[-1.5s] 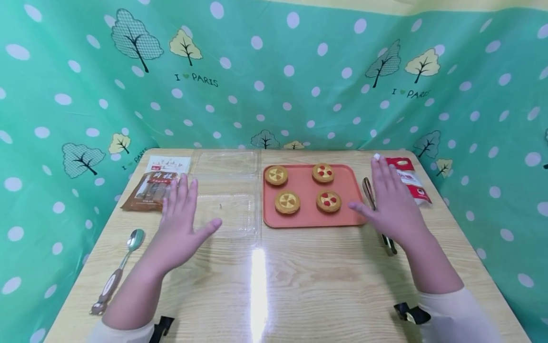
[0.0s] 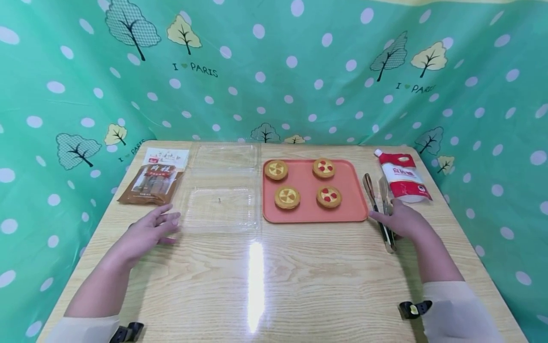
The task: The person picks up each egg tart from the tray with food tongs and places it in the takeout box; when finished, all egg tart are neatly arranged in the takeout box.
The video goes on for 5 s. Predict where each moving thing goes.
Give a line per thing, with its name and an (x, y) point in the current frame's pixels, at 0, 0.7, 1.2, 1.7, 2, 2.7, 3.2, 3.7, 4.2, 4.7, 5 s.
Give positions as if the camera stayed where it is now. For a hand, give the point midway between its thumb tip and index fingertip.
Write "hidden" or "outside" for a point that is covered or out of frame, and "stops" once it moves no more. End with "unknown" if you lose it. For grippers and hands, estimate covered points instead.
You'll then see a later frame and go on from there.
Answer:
metal food tongs: (381, 212) (379, 207) (384, 197) (383, 184) (379, 179) (378, 196) (380, 203) (376, 207) (370, 204) stops
left hand: (169, 212) (167, 211) (168, 212) (167, 211) (168, 212) (168, 218) stops
right hand: (382, 207) (381, 216) (388, 205) (387, 195) (390, 192) (385, 210) (388, 220) (382, 226) (377, 223) (373, 222) (373, 220)

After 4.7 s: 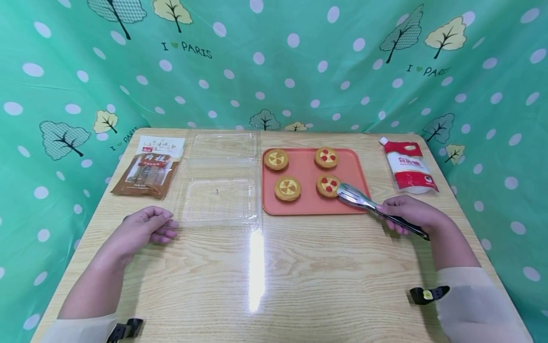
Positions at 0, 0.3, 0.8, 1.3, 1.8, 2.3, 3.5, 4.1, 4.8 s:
metal food tongs: (381, 211) (381, 209) (381, 202) (372, 197) (357, 196) (337, 197) (271, 190) (253, 186) (244, 187)
egg tart with red strawberry topping: (329, 186) (329, 186) (331, 172) (324, 166) (308, 164) (285, 171) (216, 176) (199, 177) (196, 185)
right hand: (378, 216) (378, 214) (379, 207) (371, 203) (357, 202) (340, 203) (274, 195) (256, 192) (244, 192)

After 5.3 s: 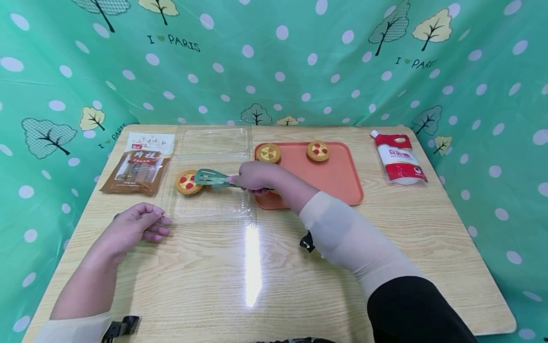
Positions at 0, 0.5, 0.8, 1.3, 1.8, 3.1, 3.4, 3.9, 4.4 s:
metal food tongs: (233, 181) (235, 180) (231, 183) (237, 179) (284, 168) (339, 193) (337, 196) (331, 198) (328, 198)
right hand: (234, 186) (236, 185) (232, 188) (239, 184) (282, 173) (338, 198) (335, 200) (328, 202) (327, 203)

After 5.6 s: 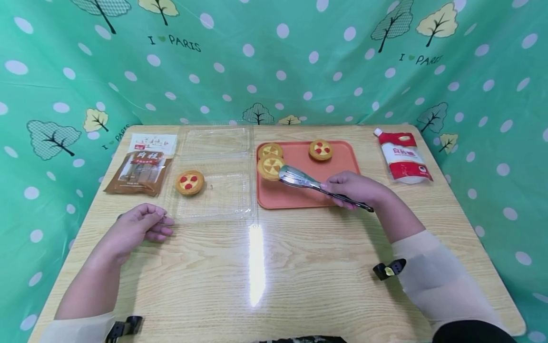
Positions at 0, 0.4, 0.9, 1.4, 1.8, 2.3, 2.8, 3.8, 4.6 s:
metal food tongs: (324, 190) (306, 188) (279, 191) (259, 196) (250, 198) (247, 199) (241, 199) (239, 189) (229, 191)
egg tart with yellow fruit topping: (271, 168) (251, 167) (219, 175) (200, 188) (196, 197) (196, 203) stops
right hand: (323, 194) (307, 192) (283, 195) (264, 199) (255, 202) (251, 202) (244, 201) (243, 191) (231, 195)

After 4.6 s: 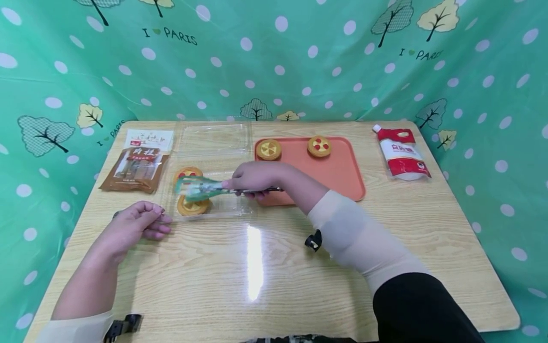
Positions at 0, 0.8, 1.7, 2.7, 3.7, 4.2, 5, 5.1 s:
metal food tongs: (227, 189) (241, 190) (303, 149) (323, 169) (310, 172) (310, 172) (311, 168) (309, 167)
right hand: (229, 193) (247, 192) (301, 153) (321, 172) (307, 174) (307, 175) (309, 170) (308, 170)

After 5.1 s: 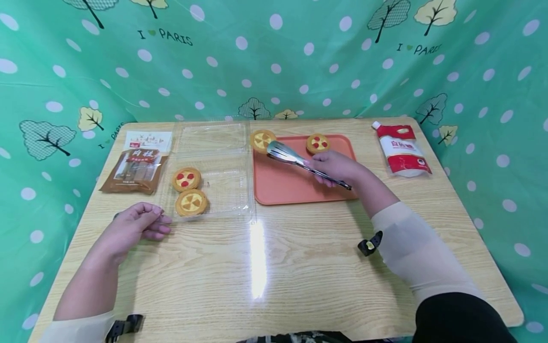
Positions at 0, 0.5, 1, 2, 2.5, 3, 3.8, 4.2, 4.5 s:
metal food tongs: (307, 166) (290, 168) (272, 174) (258, 176) (256, 171) (253, 167) (255, 168) (273, 143) (297, 138)
egg tart with yellow fruit topping: (263, 142) (240, 144) (219, 159) (217, 176) (223, 176) stops
right hand: (306, 168) (290, 171) (273, 179) (263, 179) (259, 172) (257, 167) (260, 170) (272, 148) (297, 143)

